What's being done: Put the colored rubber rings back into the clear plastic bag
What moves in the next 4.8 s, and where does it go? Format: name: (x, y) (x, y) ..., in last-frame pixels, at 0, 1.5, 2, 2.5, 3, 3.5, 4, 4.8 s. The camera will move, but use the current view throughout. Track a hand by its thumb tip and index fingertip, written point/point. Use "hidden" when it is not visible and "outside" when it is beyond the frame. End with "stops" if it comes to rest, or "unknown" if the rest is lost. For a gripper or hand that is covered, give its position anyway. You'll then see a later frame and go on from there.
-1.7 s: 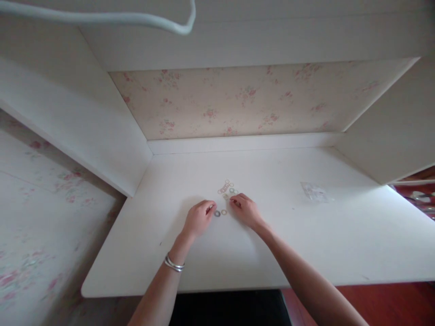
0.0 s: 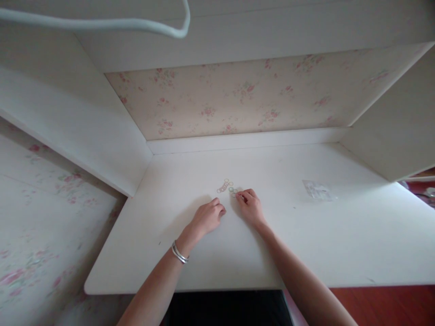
yellow rubber ring: (230, 184) (230, 184) (230, 183) (237, 185) (222, 214) hidden hidden hidden
yellow rubber ring: (227, 181) (227, 181) (227, 181) (227, 181) (227, 181) (227, 181) (227, 181) (218, 185)
left hand: (224, 211)/(224, 215) (197, 207)/(200, 207) (197, 207)/(200, 208) (198, 208)/(200, 208) (198, 209)/(201, 210) (199, 206)/(202, 207) (220, 182)/(224, 180) (216, 185)/(217, 188)
right hand: (238, 195)/(236, 196) (224, 209)/(222, 211) (233, 184)/(230, 185) (239, 187)/(237, 189) (226, 216)/(223, 217) (234, 211)/(230, 212) (242, 208)/(240, 209) (245, 207)/(242, 208)

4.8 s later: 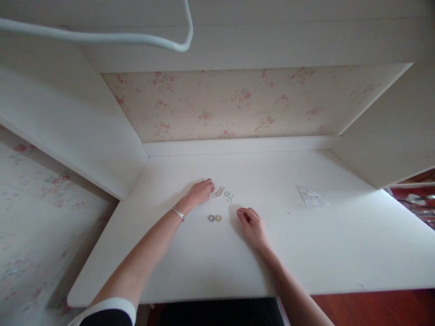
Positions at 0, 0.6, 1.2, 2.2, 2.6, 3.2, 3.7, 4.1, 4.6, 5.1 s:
yellow rubber ring: (214, 189) (220, 219) (220, 221) (218, 221) (215, 219) stops
left hand: (212, 189)/(213, 192) (218, 219)/(220, 220) (205, 215)/(207, 215) (200, 217)/(202, 219) stops
right hand: (240, 212)/(237, 213) (239, 213)/(236, 214) (238, 215)/(234, 216) (222, 225)/(221, 228) (221, 221)/(217, 223) (219, 222)/(216, 221) (220, 218)/(220, 221) (219, 219)/(218, 223) (219, 220)/(217, 221) (218, 201)/(215, 200)

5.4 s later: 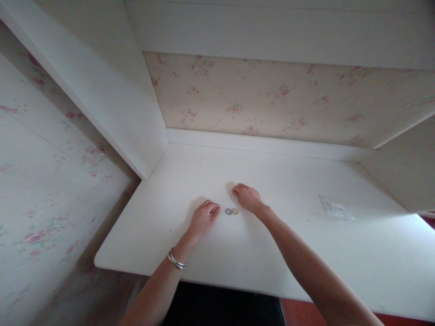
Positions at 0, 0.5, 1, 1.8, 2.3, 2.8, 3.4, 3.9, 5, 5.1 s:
pink rubber ring: (233, 191) (243, 207) (245, 213) (245, 211) hidden hidden hidden hidden hidden hidden
pink rubber ring: hidden (237, 190) (237, 190) (239, 189) (247, 212) (246, 213) stops
left hand: (219, 209)/(221, 211) (219, 209)/(221, 211) (228, 201)/(229, 203) (240, 195)/(241, 198) (250, 212)/(247, 214) (248, 212)/(247, 216) (249, 215)/(246, 218) (240, 208)/(239, 211) (220, 218)/(221, 222) (220, 218)/(221, 221)
right hand: (235, 191)/(234, 194) (246, 208)/(244, 209) (249, 215)/(245, 216) (267, 217)/(260, 216) (267, 219)/(261, 218) (267, 219)/(261, 219) (266, 219)/(260, 219) (263, 213)/(257, 214) (243, 189)/(242, 193) (243, 189)/(242, 193)

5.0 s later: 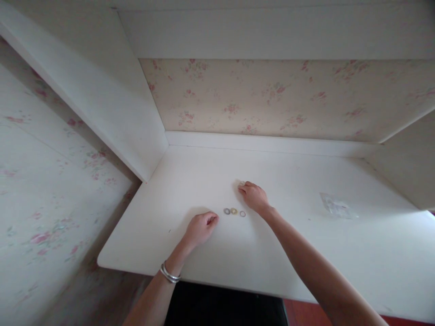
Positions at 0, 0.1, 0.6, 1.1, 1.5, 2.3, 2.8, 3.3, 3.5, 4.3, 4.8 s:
pink rubber ring: (239, 187) (238, 188) (237, 187) (243, 197) (242, 213) (240, 212) (239, 211) (241, 211) (241, 211) (241, 211) hidden
pink rubber ring: hidden hidden hidden (238, 171) (238, 171) (238, 171) (238, 171) (238, 171) (238, 171) (239, 179) (243, 212)
left hand: (217, 218)/(219, 221) (217, 218)/(219, 221) (217, 218)/(219, 221) (217, 219)/(219, 222) (218, 218)/(219, 222) (217, 219)/(219, 223) (217, 218)/(219, 222) (233, 188)/(234, 190) (238, 173)/(239, 175) (240, 181)/(240, 182) (245, 214)/(245, 215)
right hand: (241, 189)/(240, 193) (241, 188)/(240, 192) (240, 187)/(239, 190) (246, 200)/(243, 200) (247, 217)/(244, 216) (244, 215)/(241, 214) (243, 214)/(240, 214) (266, 214)/(261, 215) stops

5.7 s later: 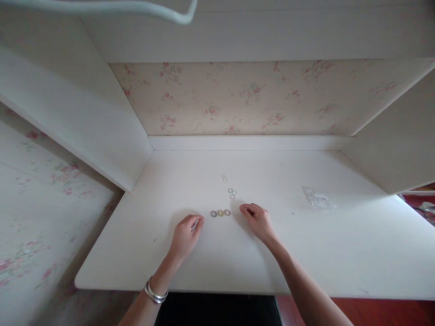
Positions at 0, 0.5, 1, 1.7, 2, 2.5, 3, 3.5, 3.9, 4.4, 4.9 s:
pink rubber ring: (224, 179) (225, 180) (222, 183) (226, 213) (226, 213) (226, 213) hidden hidden hidden hidden hidden
pink rubber ring: (223, 176) (223, 176) (223, 176) (223, 176) (223, 176) (223, 176) (223, 177) (223, 200) (229, 215) (228, 217) (226, 218)
left hand: (203, 221)/(205, 220) (195, 226)/(198, 226) (196, 227)/(200, 227) (197, 228)/(201, 228) (198, 228)/(201, 229) (216, 194)/(217, 194) (224, 178)/(223, 181) (222, 200)/(222, 202) (229, 215)/(229, 217) (215, 214)/(217, 212) (198, 227)/(201, 226)
right hand: (243, 207)/(239, 210) (226, 181)/(225, 183) (224, 186)/(223, 188) (231, 217)/(227, 217) (234, 217)/(228, 216) (253, 218)/(250, 217) (255, 216)/(250, 216) (253, 220)/(248, 217) (252, 221)/(247, 218) (248, 220)/(244, 217) (231, 223)/(228, 222)

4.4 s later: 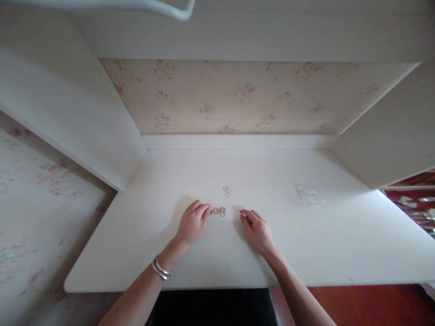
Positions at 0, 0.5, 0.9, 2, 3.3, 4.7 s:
left hand: (210, 211)/(213, 210) (193, 224)/(197, 223) (194, 225)/(198, 225) stops
right hand: (243, 216)/(239, 214) (227, 219)/(223, 218) (224, 215)/(222, 216) (224, 212)/(224, 212) (222, 211)/(221, 212) (225, 189)/(225, 193)

